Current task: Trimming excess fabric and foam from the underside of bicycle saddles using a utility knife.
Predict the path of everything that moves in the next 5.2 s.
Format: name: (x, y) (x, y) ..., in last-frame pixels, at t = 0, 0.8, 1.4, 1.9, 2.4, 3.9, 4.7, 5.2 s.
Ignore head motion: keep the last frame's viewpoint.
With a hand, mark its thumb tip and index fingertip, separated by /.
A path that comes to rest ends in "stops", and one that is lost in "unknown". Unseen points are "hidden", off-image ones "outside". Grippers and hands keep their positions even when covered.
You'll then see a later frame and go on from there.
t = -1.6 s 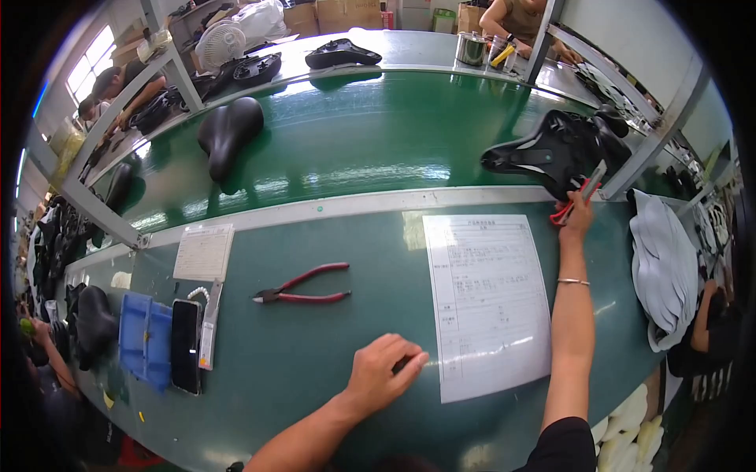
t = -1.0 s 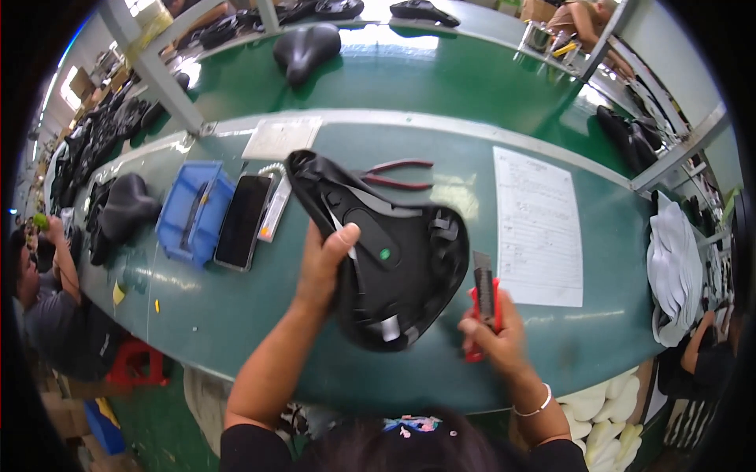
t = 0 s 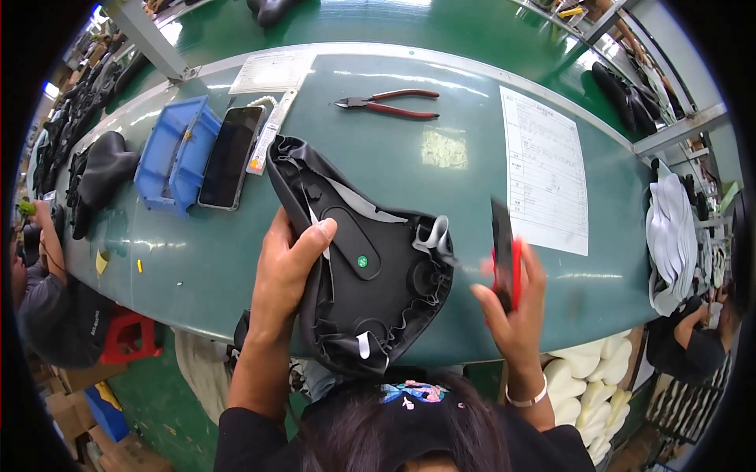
red utility knife: (504, 257) (478, 252) (476, 222) (457, 230) (485, 276) (441, 253) (605, 185) (597, 96)
black bicycle saddle: (360, 262) (376, 277) (396, 244) (418, 299) (411, 301) (406, 291) (369, 68) (351, 4)
black and grey fabric strip: hidden (430, 214) (371, 244) (309, 277) (387, 239) (220, 229) hidden hidden
left hand: (327, 221)/(325, 208) (440, 228)/(421, 233) (404, 173)/(401, 163) (330, 237)/(369, 264) (370, 253)/(367, 215) (209, 230)/(226, 237) (357, 95)/(376, 104) (466, 179)/(461, 177)
right hand: (477, 290)/(516, 239) (494, 274)/(487, 227) (493, 255)/(484, 214) (503, 232)/(470, 213) (520, 305)/(491, 267) (471, 292)/(445, 251) (589, 180)/(596, 169) (581, 94)/(589, 94)

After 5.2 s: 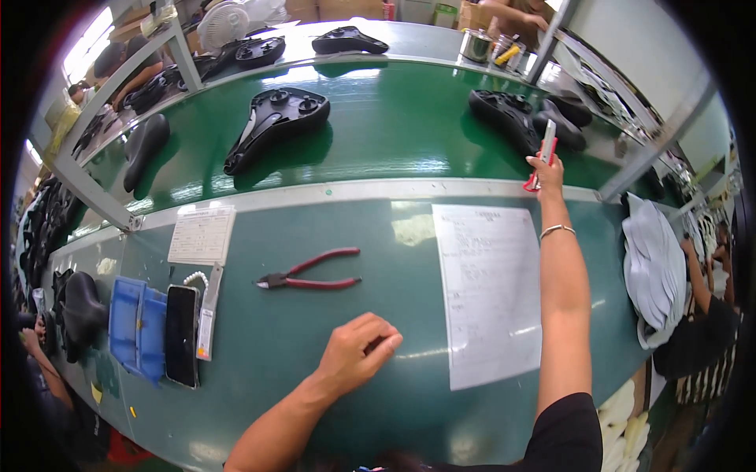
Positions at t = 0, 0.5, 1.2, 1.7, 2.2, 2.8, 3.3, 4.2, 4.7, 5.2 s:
red utility knife: (545, 155) (517, 162) (477, 407) (465, 389) (466, 390) (461, 380) (464, 390) (449, 413) (401, 426) (366, 422)
black bicycle saddle: (506, 116) (496, 117) (340, 429) (327, 437) (328, 436) outside outside (291, 453) (300, 448) outside
left hand: (397, 340)/(393, 337) (396, 334)/(393, 328) (307, 381)/(319, 361) (284, 390)/(304, 377) (282, 391)/(304, 377) (252, 470)/(253, 446) outside/(317, 469) (241, 394)/(265, 382) (272, 379)/(280, 374) (244, 422)/(251, 411)
right hand: (527, 159)/(536, 154) (502, 169)/(507, 161) (474, 426)/(474, 397) (466, 395)/(461, 378) (464, 396)/(461, 377) (462, 398)/(459, 378) (463, 398)/(460, 379) (449, 422)/(455, 394) (430, 447)/(402, 430) (390, 435)/(400, 397)

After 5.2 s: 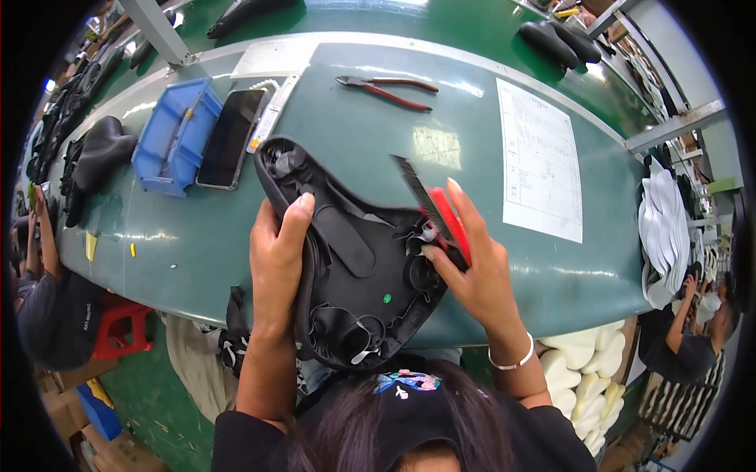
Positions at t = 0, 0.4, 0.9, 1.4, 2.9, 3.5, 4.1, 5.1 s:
red utility knife: (438, 215) (429, 247) (453, 280) (451, 232) (489, 272) (483, 327) (542, 203) (541, 66)
black bicycle saddle: (357, 262) (342, 276) (366, 272) (369, 259) (405, 295) (410, 291) outside outside
black bicycle saddle: (548, 44) (548, 44) (548, 44) (548, 44) (548, 44) (548, 44) (548, 44) (457, 11)
black and grey fabric strip: hidden (408, 276) (321, 186) (330, 166) (413, 233) (333, 124) (425, 331) (383, 308)
left hand: (301, 198)/(303, 203) (410, 253)/(414, 228) (393, 170)/(406, 205) (355, 124)/(363, 178) (380, 237)/(372, 202) (350, 113)/(344, 117) (414, 328)/(440, 324) (445, 143)/(445, 148)
right hand: (457, 239)/(483, 181) (442, 285)/(470, 210) (468, 309)/(461, 265) (467, 269)/(459, 225) (521, 302)/(501, 264) (486, 352)/(492, 312) (531, 205)/(538, 190) (519, 62)/(521, 58)

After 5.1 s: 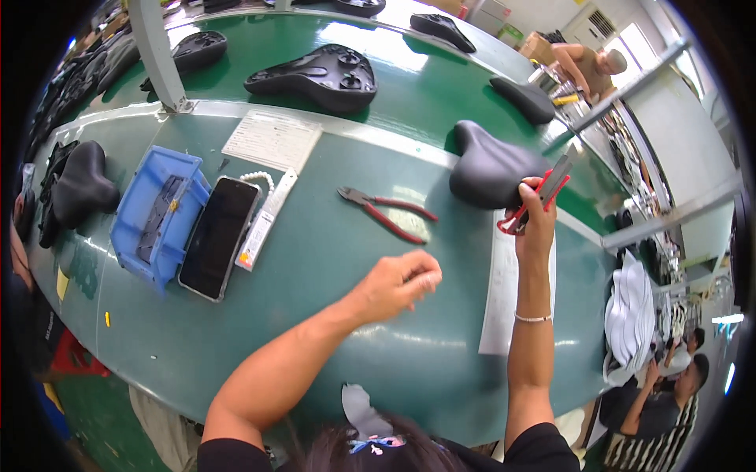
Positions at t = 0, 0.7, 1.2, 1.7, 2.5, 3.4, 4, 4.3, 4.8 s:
red utility knife: (543, 192) (475, 363) (434, 377) (440, 350) (439, 377) (444, 393) (444, 411) (433, 388) (463, 361)
black bicycle saddle: (494, 171) (384, 354) (383, 365) (367, 415) (388, 419) (390, 423) (381, 429) (374, 433) (382, 421)
black and grey fabric strip: hidden hidden hidden hidden (378, 321) (268, 283) (354, 226) stops
left hand: (436, 279)/(435, 279) (365, 287)/(368, 267) (367, 311)/(360, 289) (326, 371)/(307, 319) (411, 343)/(399, 345) (325, 325)/(362, 359) (384, 360)/(369, 352) (375, 361)/(361, 354) (369, 355)/(355, 341)
right hand: (523, 187)/(525, 180) (473, 374)/(485, 353) (433, 408)/(438, 375) (430, 375)/(448, 342) (456, 404)/(447, 378) (450, 414)/(453, 383) (453, 443)/(455, 407) (428, 404)/(456, 366) (443, 389)/(451, 356)

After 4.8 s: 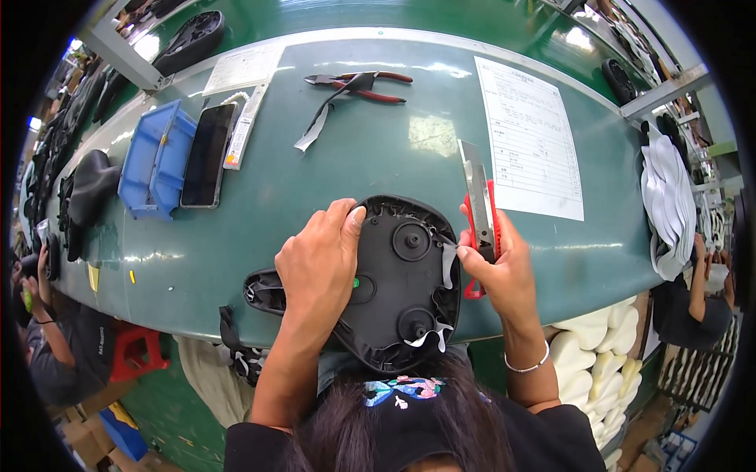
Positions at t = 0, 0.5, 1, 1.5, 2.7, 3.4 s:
red utility knife: (480, 216) (487, 228) (465, 288) (464, 293) (501, 261) (510, 276)
black bicycle saddle: (380, 283) (380, 284) (375, 288) (378, 290) (426, 305) (426, 295)
black and grey fabric strip: hidden hidden hidden hidden (461, 191) (325, 138)
left hand: (361, 213)/(350, 206) (427, 243)/(434, 237) (416, 242)/(421, 233) (428, 247)/(421, 234) (495, 202)/(477, 212) (404, 200)/(365, 173)
right hand: (462, 252)/(465, 213) (479, 255)/(498, 208) (491, 315)/(481, 269) (484, 329)/(476, 283) (534, 296)/(507, 258) (474, 314)/(513, 257)

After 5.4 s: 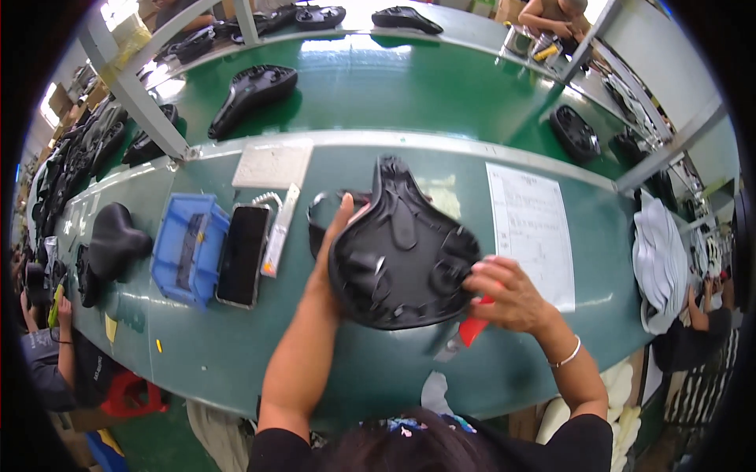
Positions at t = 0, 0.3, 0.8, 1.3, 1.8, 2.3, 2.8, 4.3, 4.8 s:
red utility knife: (468, 327) (501, 312) (456, 338) (434, 317) (442, 361) (450, 370) (467, 340) (493, 398) (537, 359)
black bicycle saddle: (402, 254) (394, 312) (381, 333) (378, 386) (370, 401) (387, 386) (398, 363) (439, 410) (381, 241)
black and grey fabric strip: hidden hidden hidden hidden (415, 370) (320, 320) (429, 321) (428, 303) (314, 329)
left hand: (352, 198)/(401, 206) (374, 260)/(379, 247) (367, 289)/(365, 274) (342, 352)/(330, 321) (412, 351)/(416, 326) (378, 312)/(390, 326) (401, 325)/(388, 316) (315, 280)/(345, 285) (325, 249)/(331, 251)
right hand: (483, 302)/(471, 308) (495, 334)/(504, 300) (469, 369)/(456, 341) (448, 333)/(467, 287) (443, 390)/(456, 340) (465, 391)/(461, 358) (479, 355)/(465, 323) (494, 419)/(499, 387) (529, 372)/(544, 344)

